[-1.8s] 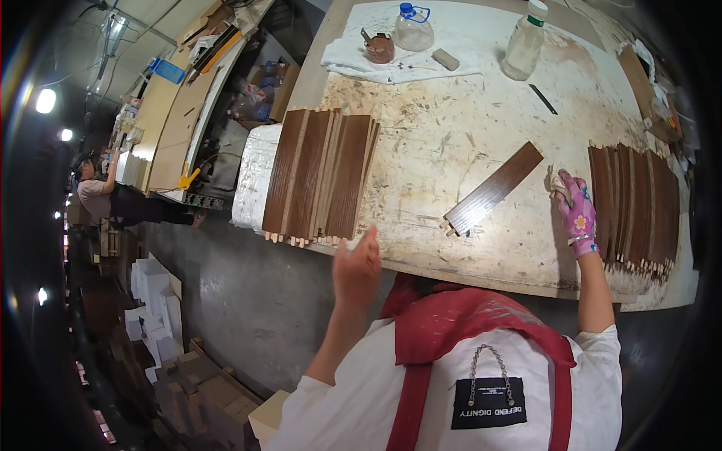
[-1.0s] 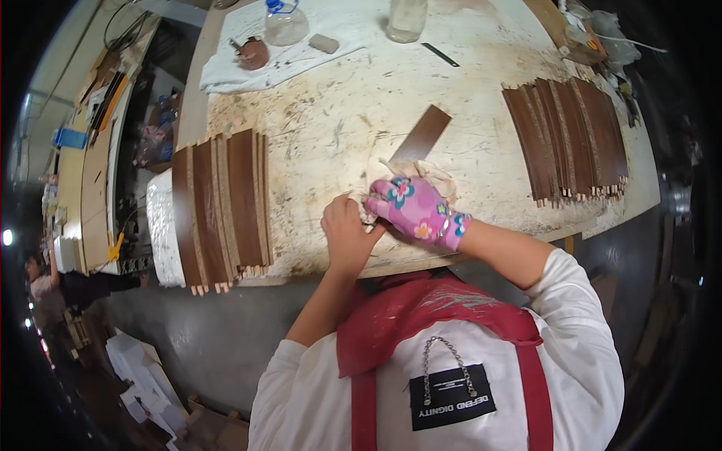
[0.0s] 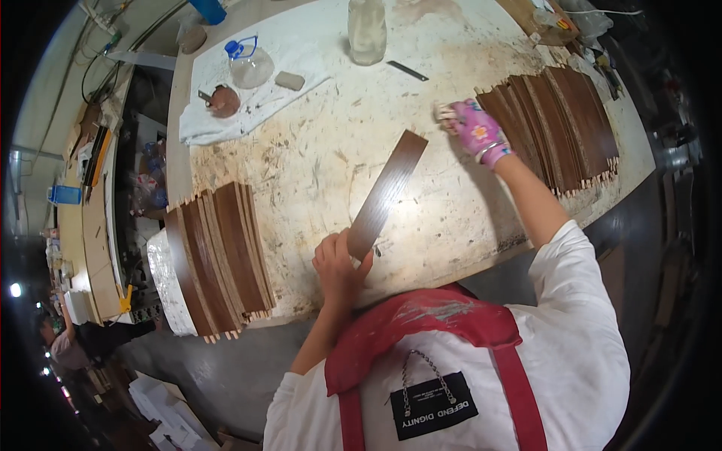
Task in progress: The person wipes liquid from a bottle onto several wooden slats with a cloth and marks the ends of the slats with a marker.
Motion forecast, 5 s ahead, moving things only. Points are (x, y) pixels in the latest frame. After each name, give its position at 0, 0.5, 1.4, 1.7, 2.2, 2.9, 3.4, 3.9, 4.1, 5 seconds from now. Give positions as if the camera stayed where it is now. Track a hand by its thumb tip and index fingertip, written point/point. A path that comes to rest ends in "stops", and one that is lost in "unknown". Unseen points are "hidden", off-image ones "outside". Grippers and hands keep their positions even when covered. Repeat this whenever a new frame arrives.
brown wooden slat with dowels: (387, 194) (392, 179) (353, 219) (352, 219) (351, 225) (350, 229) (361, 217) (360, 215) stops
stained beige cloth: (453, 117) (469, 134) (478, 140) stops
dark flat metal blade: (407, 70) (407, 70) (400, 73) (401, 75) (411, 156) (455, 253) (454, 260) (452, 266) (415, 268) (388, 280)
left hand: (367, 256)/(345, 229) (413, 182)/(403, 146) (396, 234)/(424, 221) (402, 238)/(411, 215) (397, 259)/(411, 241) (393, 289)/(400, 257) (370, 290)/(391, 271) (372, 297)/(377, 259) (370, 291)/(373, 257) (381, 230)/(383, 211)
right hand: (448, 121)/(448, 108) (455, 135)/(458, 117) (408, 75)/(410, 74) (407, 80)/(406, 79) (421, 156)/(423, 155) (461, 264)/(464, 255) (459, 273)/(465, 259) (453, 273)/(458, 270) (421, 276)/(418, 265) (400, 286)/(379, 275)

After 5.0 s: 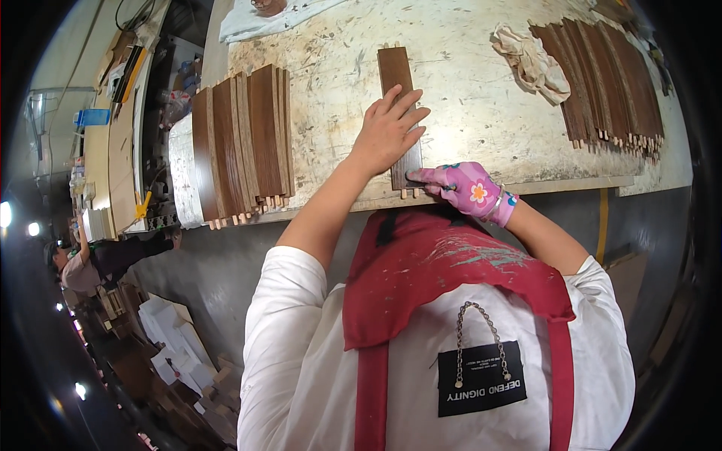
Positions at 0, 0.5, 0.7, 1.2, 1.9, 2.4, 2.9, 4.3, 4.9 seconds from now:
dark flat metal blade: (422, 180) (422, 181) (423, 180) (430, 173) (433, 186) (433, 182) stops
right hand: (434, 192)/(413, 176) (431, 189)/(414, 176) (434, 189)/(415, 177) (440, 183)/(424, 169) (446, 192)/(429, 183) (447, 190)/(426, 177) (449, 192)/(425, 176) (449, 190)/(426, 177) (448, 188)/(433, 171)

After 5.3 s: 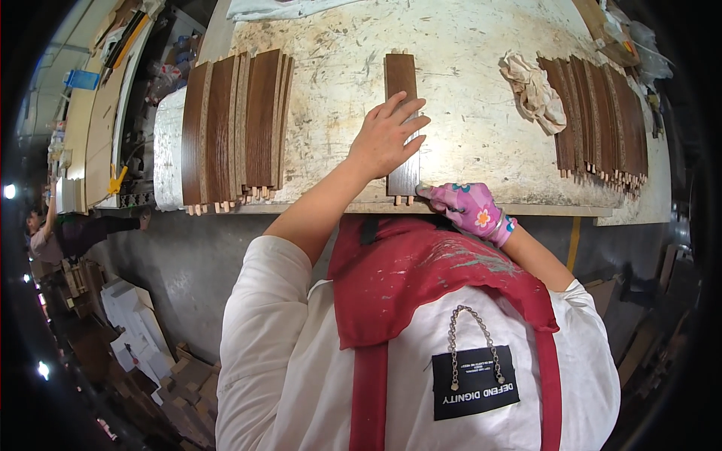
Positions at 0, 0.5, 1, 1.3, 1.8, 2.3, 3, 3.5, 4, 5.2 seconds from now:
brown wooden slat with dowels: (402, 124) (394, 121) (402, 121) (406, 127) (406, 122) (410, 124) (408, 153) (407, 152) (387, 139) (198, 126)
stained beige cloth: (534, 94) (534, 94) (522, 85) (485, 96) (453, 149) (541, 216) (535, 141) (500, 92) (516, 108) (518, 110)
dark flat metal blade: (426, 197) (471, 85) (455, 37) stops
left hand: (420, 139)/(425, 122) (384, 125)/(393, 103) (396, 145)/(421, 117) (413, 151)/(423, 119) (414, 152)/(425, 117) (418, 150)/(427, 114) (375, 148)/(384, 169) (369, 157)/(397, 180) (340, 161)/(363, 178) (221, 138)/(188, 127)
right hand: (443, 208)/(421, 188) (479, 94)/(473, 84) (510, 85)/(515, 60) (487, 113)/(488, 86) (473, 167)/(476, 143) (565, 197)/(563, 189) (518, 145)/(522, 127) (495, 90)/(490, 74) (503, 93)/(505, 80) (505, 113)/(507, 93)

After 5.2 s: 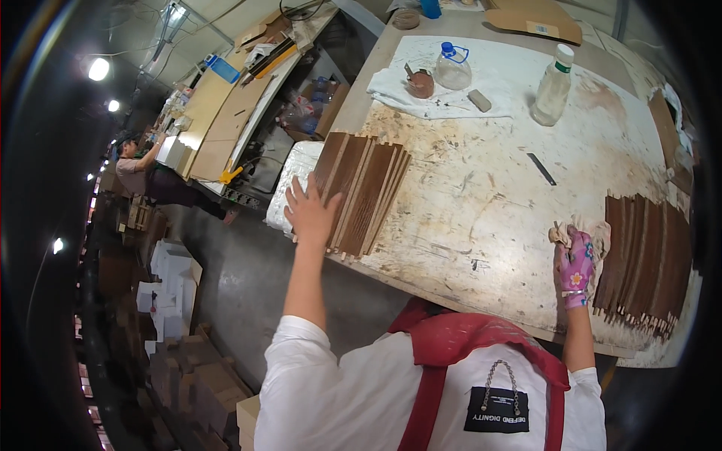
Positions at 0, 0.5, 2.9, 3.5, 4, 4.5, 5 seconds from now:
stained beige cloth: (573, 246) (562, 258) (474, 228) stops
left hand: (338, 195)/(315, 175) (494, 230)/(494, 211) (405, 221)/(397, 196) stops
right hand: (564, 246)/(571, 228) (587, 247)/(579, 229) (458, 111)/(453, 107) (396, 140)/(398, 140) stops

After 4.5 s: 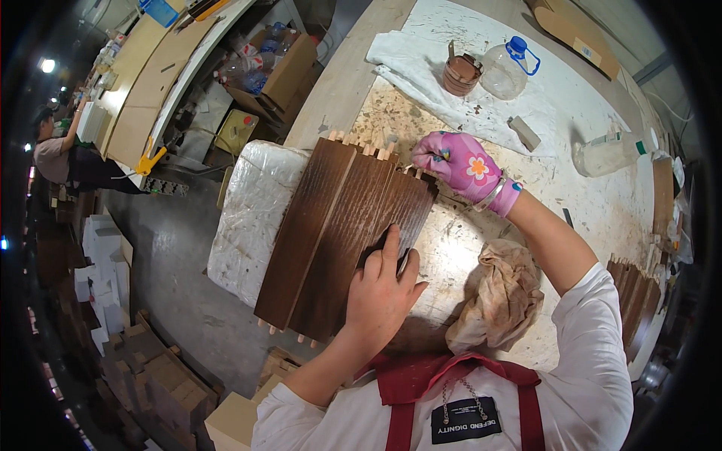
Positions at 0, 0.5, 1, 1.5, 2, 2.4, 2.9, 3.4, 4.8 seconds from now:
brown wooden slat with dowels: hidden hidden hidden hidden hidden hidden hidden (595, 310) (541, 301)
stained beige cloth: (498, 295) (498, 295) (498, 295) (498, 295) (495, 246) (436, 167) (561, 308) (564, 404) (577, 339)
left hand: (420, 286)/(412, 254) (420, 285)/(412, 254) (417, 286)/(410, 255) (413, 283)/(406, 253) (413, 278)/(407, 250) (412, 277)/(408, 249) (460, 300)/(472, 262) (587, 313)/(578, 303) (496, 319)/(512, 283)
right hand: (420, 163)/(419, 161) (421, 163)/(421, 161) (485, 126)/(484, 124) (526, 155)/(523, 126) (494, 265)/(496, 232) (450, 189)/(434, 158) (576, 314)/(568, 298) (568, 402)/(568, 391) (573, 350)/(584, 332)

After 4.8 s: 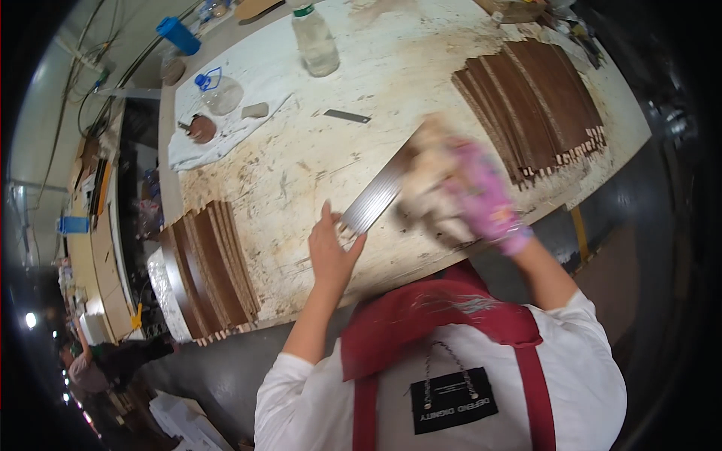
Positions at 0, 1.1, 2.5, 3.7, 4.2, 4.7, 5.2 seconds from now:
brown wooden slat with dowels: (384, 186) (375, 224) (219, 261) hidden hidden hidden hidden
stained beige cloth: (434, 180) (389, 167) (425, 175) (451, 160) (415, 87) (441, 126) (443, 172)
clear bottle with green label and white cap: (316, 41) (316, 41) (316, 41) (316, 41) (318, 40) (372, 97) (380, 128)
left hand: (362, 234)/(325, 202) (336, 265)/(363, 267) (246, 283)/(226, 271) (350, 146)/(353, 130) (332, 55)/(297, 35) (356, 105)/(379, 82) (364, 129)/(399, 121)
right hand: (439, 193)/(435, 168) (403, 152)/(391, 149) (428, 172)/(428, 151) (488, 146)/(461, 134) (443, 75)/(431, 63) (464, 121)/(451, 104) (464, 176)/(454, 151)

